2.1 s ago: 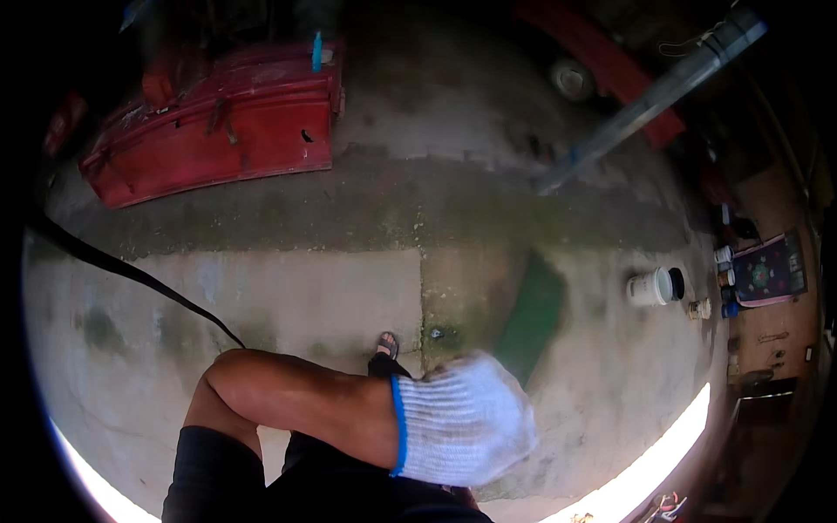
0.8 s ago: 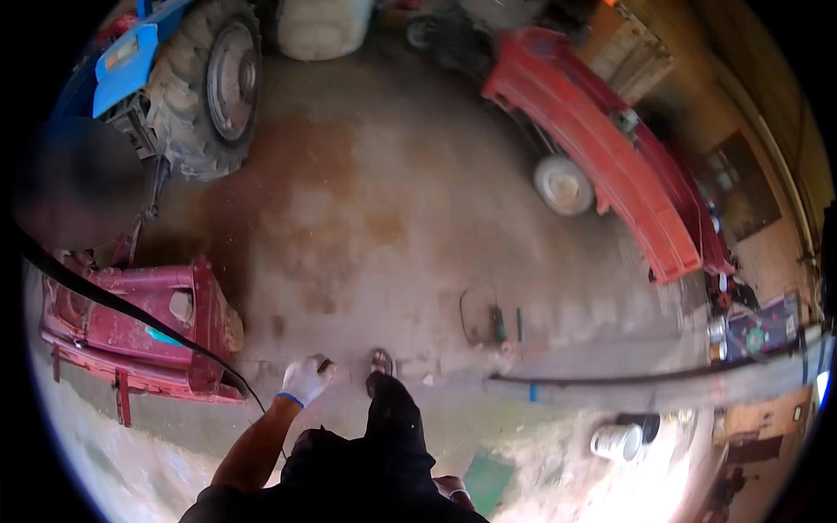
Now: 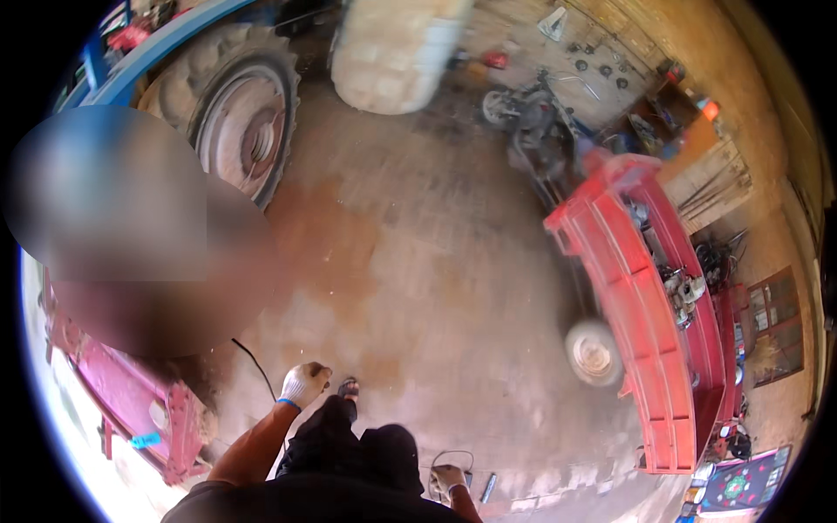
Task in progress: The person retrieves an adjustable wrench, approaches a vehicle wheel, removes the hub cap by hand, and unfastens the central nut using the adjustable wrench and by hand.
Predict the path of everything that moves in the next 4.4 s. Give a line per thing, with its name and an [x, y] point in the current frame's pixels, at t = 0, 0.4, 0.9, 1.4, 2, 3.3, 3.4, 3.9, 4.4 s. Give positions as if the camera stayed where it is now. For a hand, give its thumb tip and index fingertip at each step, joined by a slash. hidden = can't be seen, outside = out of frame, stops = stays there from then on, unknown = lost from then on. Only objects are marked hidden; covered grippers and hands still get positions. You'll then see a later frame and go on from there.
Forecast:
left hand: [328, 372]/[327, 378] [397, 248]/[394, 254] [415, 168]/[413, 176] [432, 106]/[430, 113] [452, 87]/[450, 93] [479, 57]/[476, 60] [480, 56]/[477, 58] [483, 47]/[481, 49] [507, 61]/[504, 62]
right hand: [433, 470]/[431, 473] [469, 410]/[473, 415] [530, 256]/[527, 254] [491, 230]/[492, 236] [496, 143]/[498, 150] [489, 98]/[486, 102] [489, 95]/[486, 98] [487, 78]/[484, 80] [505, 81]/[502, 83]

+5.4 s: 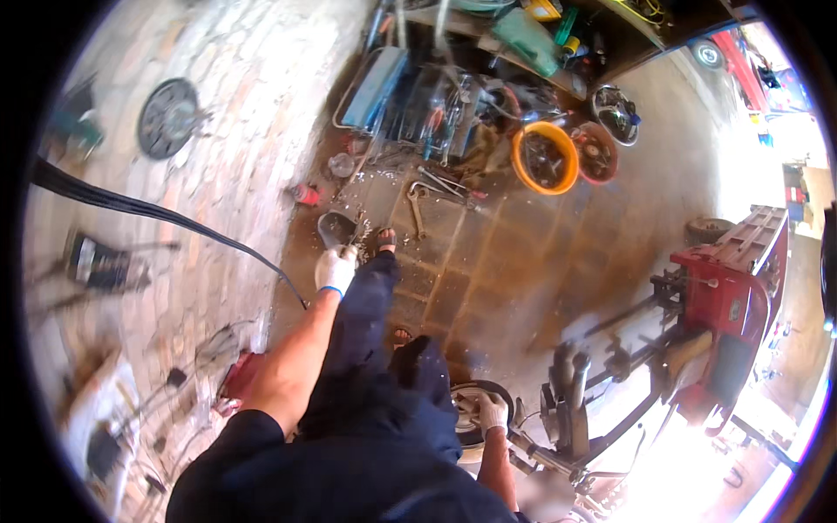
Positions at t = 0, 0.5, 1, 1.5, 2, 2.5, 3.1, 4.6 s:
large adjustable wrench: hidden [372, 145] [376, 141] [384, 113] [405, 156] [552, 301] [546, 486] outside
left hand: [351, 247]/[350, 254] [362, 160]/[355, 166] [376, 160]/[362, 159] [368, 128]/[359, 128] [381, 190]/[367, 186] [463, 314]/[462, 304] [462, 429]/[471, 423] outside
right hand: [480, 393]/[476, 396] [487, 384]/[487, 388] [500, 363]/[502, 372] [500, 358]/[495, 365] [501, 296]/[494, 301] [554, 313]/[543, 289] [561, 490]/[576, 478] outside

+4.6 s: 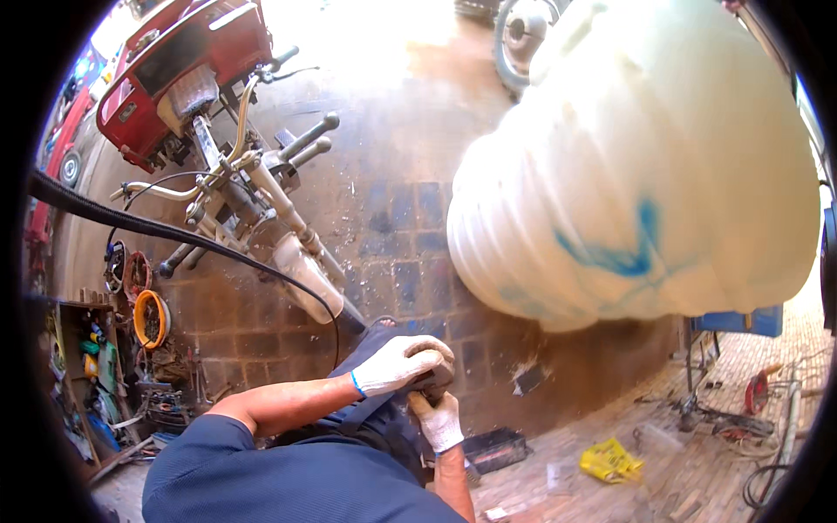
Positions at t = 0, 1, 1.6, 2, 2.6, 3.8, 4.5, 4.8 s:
large adjustable wrench: [429, 380] [398, 45] outside outside outside outside outside outside
left hand: [441, 359]/[446, 359] [397, 23]/[403, 23] outside outside outside outside outside outside
right hand: [409, 395]/[410, 396] [390, 62]/[391, 71] outside/[406, 4] outside outside outside outside outside

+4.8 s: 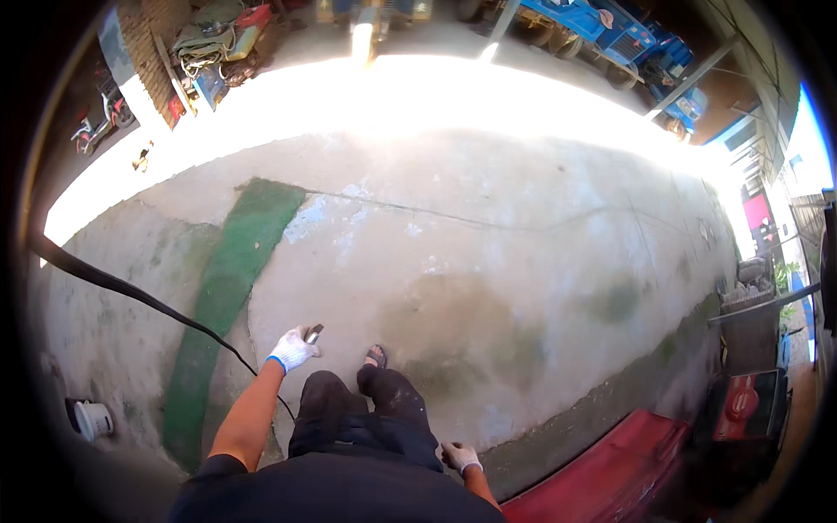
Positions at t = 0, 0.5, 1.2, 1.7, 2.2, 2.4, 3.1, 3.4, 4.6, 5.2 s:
large adjustable wrench: [310, 339] [294, 253] [380, 111] [414, 75] [446, 65] [455, 56] [464, 80] [468, 91] hidden hidden
round metal bowl: hidden [524, 97] [524, 97] [524, 97] [523, 106] [521, 105] [526, 86] [510, 62] [459, 17] [458, 4]
left hand: [316, 356]/[305, 338] [297, 228]/[291, 230] [375, 97]/[375, 100] [408, 73]/[408, 71] [437, 65]/[435, 66] [446, 58]/[442, 61] [456, 81]/[456, 83] [455, 95]/[456, 95] [453, 6]/[448, 5] outside
right hand: [443, 442]/[442, 448] [495, 270]/[494, 279] [527, 152]/[524, 160] [525, 121]/[522, 123] [509, 130]/[507, 128] [509, 131]/[507, 129] [531, 102]/[527, 103] [516, 80]/[512, 81] [455, 31]/[454, 35] [464, 14]/[465, 17]

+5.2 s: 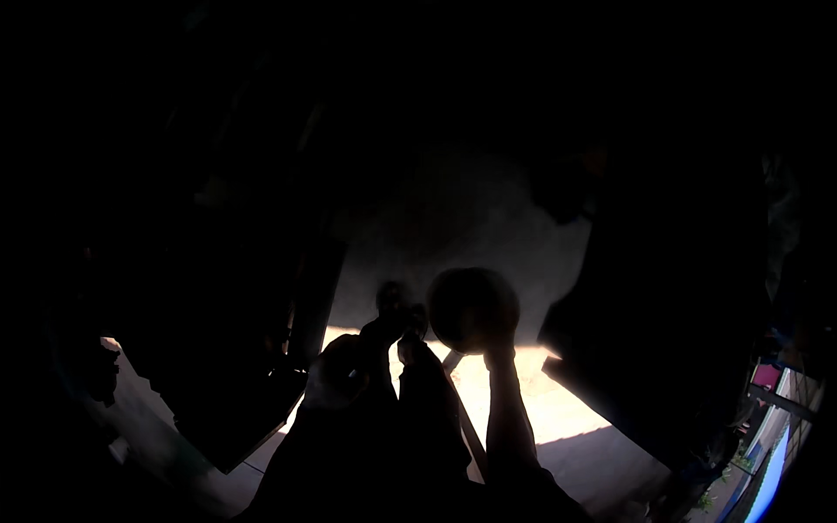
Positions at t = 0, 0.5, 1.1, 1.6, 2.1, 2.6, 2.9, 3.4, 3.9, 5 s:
large adjustable wrench: hidden [399, 249] [469, 122] [484, 94] [510, 103] [541, 112] [551, 114] [557, 139] [552, 145] [551, 145]
round metal bowl: [472, 310] [497, 217] [527, 179] [540, 161] stops
left hand: [365, 370]/[364, 350] [411, 251]/[411, 233] [465, 125]/[474, 113] [490, 105]/[495, 96] [524, 90]/[521, 89] [541, 98]/[547, 99] [556, 87]/[559, 90] [543, 94]/[544, 100] [510, 108]/[508, 113] [503, 117]/[504, 120]
right hand: [480, 319]/[489, 310] [502, 233]/[510, 231] [513, 214]/[516, 223] [485, 230]/[489, 232] [500, 111]/[512, 106] [532, 102]/[531, 111] [547, 96]/[547, 103] [562, 111]/[562, 122] [562, 123]/[570, 131] [564, 123]/[571, 134]

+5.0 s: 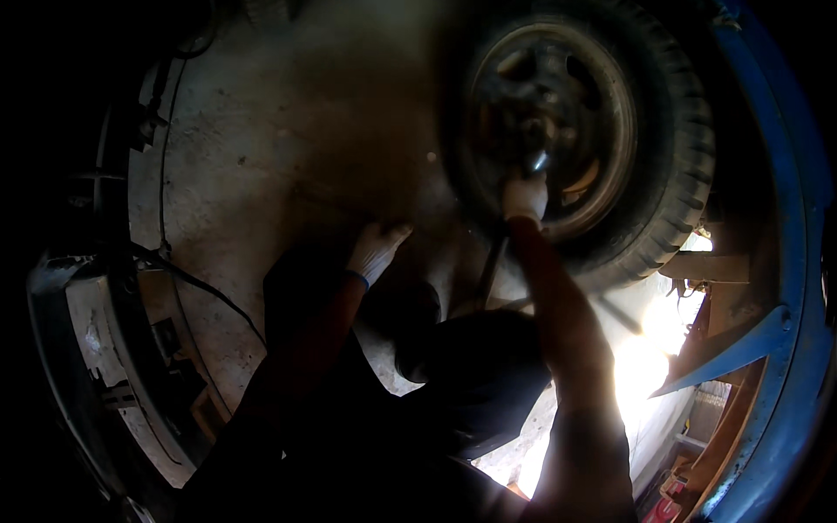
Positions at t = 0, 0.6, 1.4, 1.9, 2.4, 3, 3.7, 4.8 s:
large adjustable wrench: [513, 216] [509, 210] [498, 206] [496, 205] [503, 204] [524, 200] [529, 201] [479, 222]
left hand: [407, 224]/[411, 223] [393, 229]/[388, 227] [382, 236]/[378, 231] [377, 246]/[376, 239] [375, 243]/[379, 239] [396, 244]/[394, 236] [413, 234]/[410, 232] [373, 354]/[374, 350]
right hand: [517, 163]/[533, 172] [508, 161]/[528, 170] [511, 149]/[528, 165] [512, 150]/[538, 163] [511, 148]/[521, 161] [501, 217]/[499, 232] [499, 232]/[494, 240] [459, 276]/[460, 278]

